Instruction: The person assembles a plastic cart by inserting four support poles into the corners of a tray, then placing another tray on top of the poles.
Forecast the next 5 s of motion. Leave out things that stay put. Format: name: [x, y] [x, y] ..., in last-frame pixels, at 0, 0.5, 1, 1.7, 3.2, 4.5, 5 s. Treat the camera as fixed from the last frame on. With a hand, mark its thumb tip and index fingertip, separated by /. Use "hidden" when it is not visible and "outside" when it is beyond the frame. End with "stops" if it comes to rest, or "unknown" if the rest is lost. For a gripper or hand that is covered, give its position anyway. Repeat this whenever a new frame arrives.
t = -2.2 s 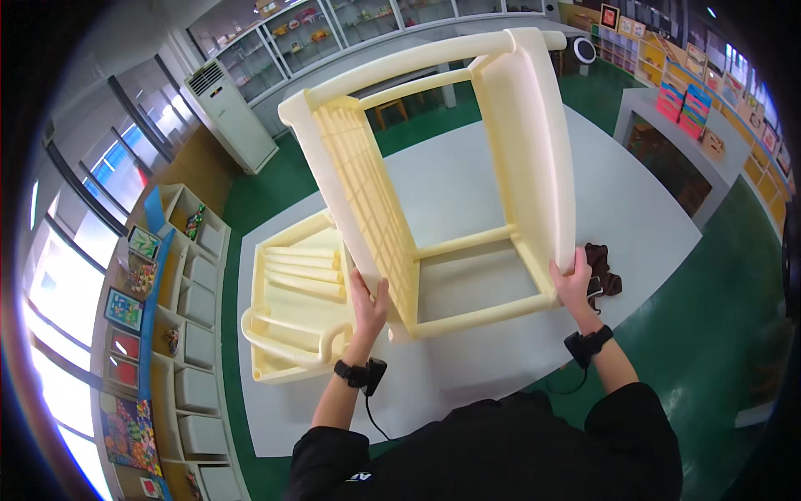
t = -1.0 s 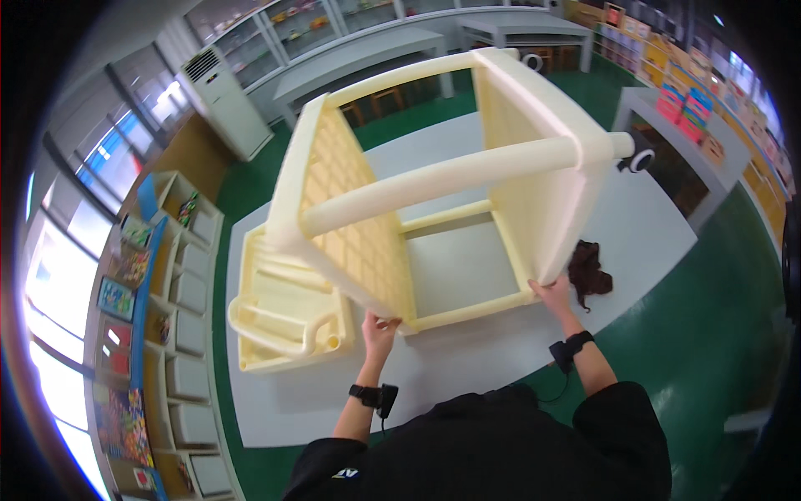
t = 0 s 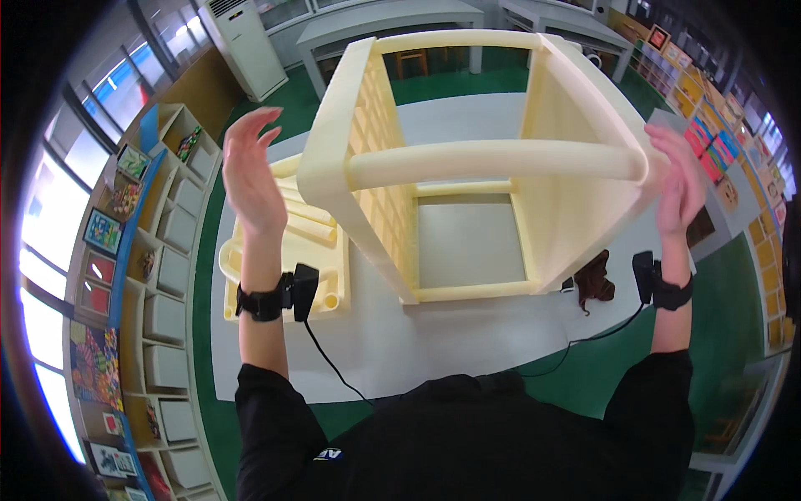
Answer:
cream plastic two-tier cart: [469, 175] [473, 190] [474, 199] [472, 175] [467, 183] [470, 186] [465, 172]
left hand: [232, 145]/[260, 112] [240, 158]/[333, 116] [224, 186]/[338, 137] [267, 92]/[304, 56] [345, 11]/[398, 36] [350, 20]/[396, 37] [351, 17]/[402, 31]
right hand: [674, 172]/[657, 136] [656, 155]/[653, 119] [669, 164]/[656, 113] [661, 158]/[662, 112] [624, 149]/[611, 98] [565, 69]/[573, 64] [577, 70]/[588, 68]

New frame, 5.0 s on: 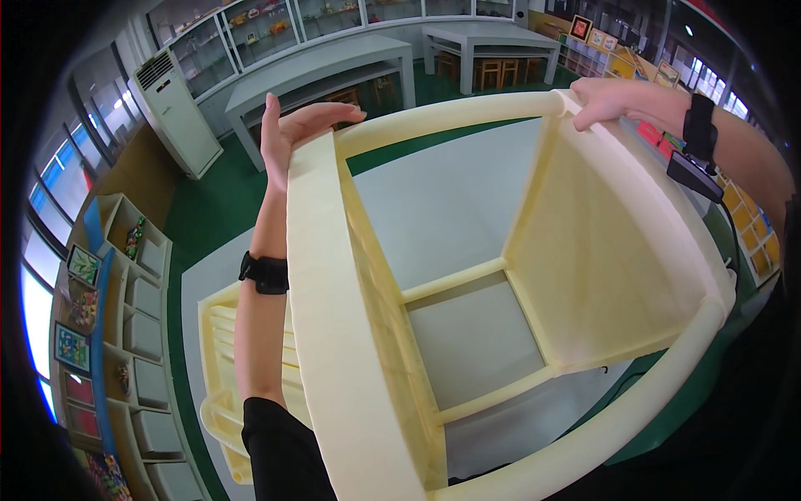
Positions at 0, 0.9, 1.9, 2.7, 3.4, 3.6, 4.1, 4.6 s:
cream plastic two-tier cart: [469, 294] [503, 415] [512, 383] [581, 328] [502, 276] [491, 288] [482, 283] [499, 290]
left hand: [267, 98]/[350, 109] [174, 178]/[210, 153] [409, 441]/[350, 430] [391, 384]/[391, 386] [312, 370]/[309, 366] [330, 371]/[321, 366] [333, 372]/[326, 370] [325, 381]/[321, 379]
right hand: [581, 125]/[589, 117] [623, 406]/[584, 362] [704, 262]/[705, 212] [710, 230]/[711, 230] [604, 254]/[606, 258] [602, 261]/[606, 261] [598, 262]/[600, 261] [609, 278]/[614, 274]

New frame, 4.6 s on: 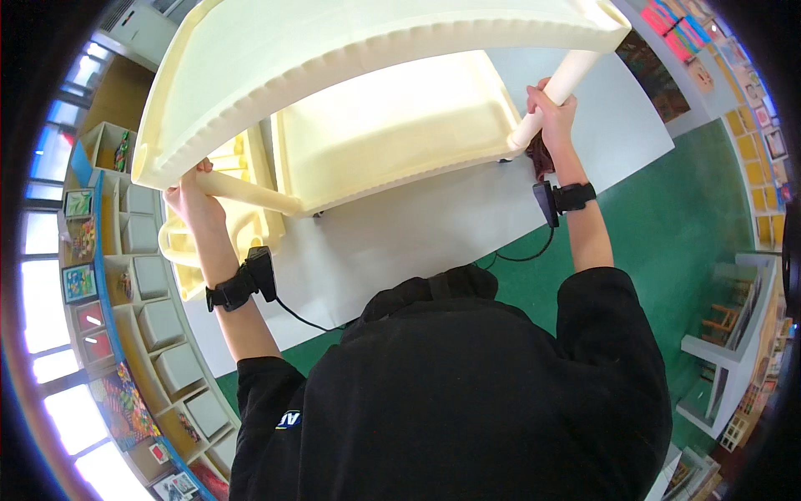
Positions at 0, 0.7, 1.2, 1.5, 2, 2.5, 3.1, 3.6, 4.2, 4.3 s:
cream plastic two-tier cart: [376, 81] [354, 95] [361, 76] stops
cream plastic support pole: [210, 198] [210, 198] [210, 198] [210, 198] [210, 198] [220, 186] [134, 209] [69, 157] [103, 88] [104, 88]
left hand: [195, 157]/[189, 153] [236, 249]/[227, 241] [235, 294]/[237, 288] [236, 295]/[236, 291] [242, 308]/[242, 306] unknown
right hand: [529, 90]/[537, 87] [534, 78]/[539, 79] [558, 111]/[576, 106] [332, 228]/[328, 227] [244, 197]/[241, 180] [266, 180]/[265, 171] [203, 238]/[207, 222] [101, 239]/[102, 204] [162, 157]/[163, 131] [161, 159]/[162, 132]

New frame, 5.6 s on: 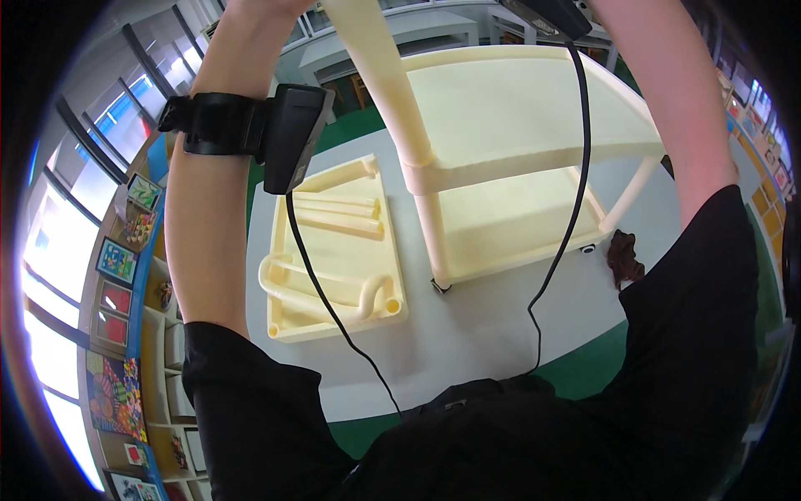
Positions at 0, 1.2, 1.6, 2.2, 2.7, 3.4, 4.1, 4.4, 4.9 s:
cream plastic support pole: [376, 56] [403, 81] [401, 76] [380, 26] stops
cream plastic support pole: [338, 223] [338, 223] [338, 223] [338, 223] [338, 223] [324, 230] [247, 178] [234, 262] [371, 345]
right hand: outside outside outside outside [648, 252]/[622, 190] [675, 302]/[663, 247] [613, 317]/[580, 273] [566, 348]/[514, 293] [507, 403]/[402, 259]

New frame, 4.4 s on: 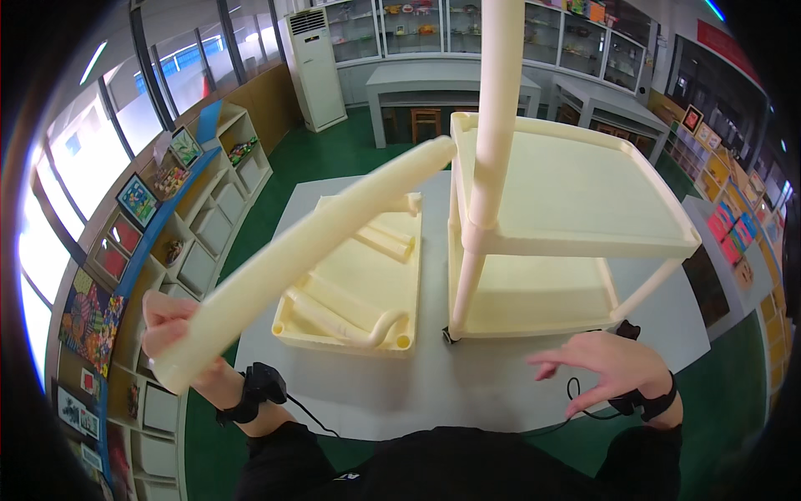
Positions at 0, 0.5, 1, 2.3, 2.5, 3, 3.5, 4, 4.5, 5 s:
cream plastic two-tier cart: [557, 238] [557, 238] [557, 238] [557, 238] [557, 238] [557, 238] [557, 238] [549, 260] [557, 253] [559, 250]
cream plastic support pole: [300, 257] [399, 372] [744, 252] [737, 191] [731, 191] [720, 170] [723, 176] [729, 171] stops
left hand: [215, 355]/[181, 321] [220, 411]/[209, 397] [452, 291]/[406, 231] [462, 268]/[460, 262] [456, 267]/[453, 262] [460, 268]/[457, 261] [463, 269]/[459, 264] [475, 304]/[473, 297] [483, 308]/[484, 305] [489, 303]/[487, 303]
right hand: [565, 415]/[532, 358] [512, 449]/[455, 304] [782, 242]/[775, 252] [739, 167]/[741, 175] [736, 163]/[738, 171] [714, 149]/[718, 155] stops

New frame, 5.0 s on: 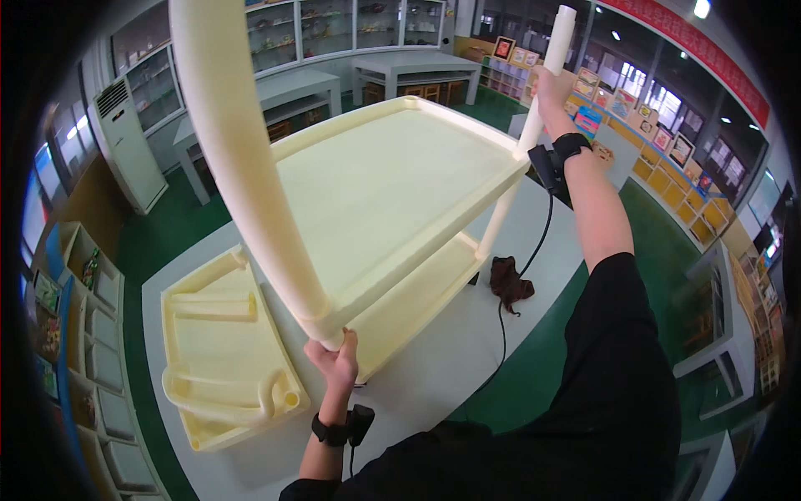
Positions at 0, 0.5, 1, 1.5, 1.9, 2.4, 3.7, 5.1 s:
cream plastic two-tier cart: [394, 238] [388, 230] [391, 220] [386, 214] [356, 286] [331, 285] [347, 262] [372, 260]
cream plastic support pole: [238, 157] [238, 157] [238, 157] [238, 157] [272, 500] outside [408, 396] [408, 396]
cream plastic support pole: [547, 81] [535, 81] [538, 68] [523, 12] [507, 15] outside [491, 226] [431, 383]
left hand: [347, 332]/[345, 333] [364, 312]/[360, 316] [352, 311]/[349, 312] [336, 368]/[275, 346] outside outside [350, 453]/[351, 449] [220, 328]/[215, 322]
right hand: [534, 67]/[536, 75] [525, 68]/[525, 74] [524, 50]/[527, 57] outside/[509, 5] outside outside [433, 214]/[441, 213] [412, 345]/[424, 350]

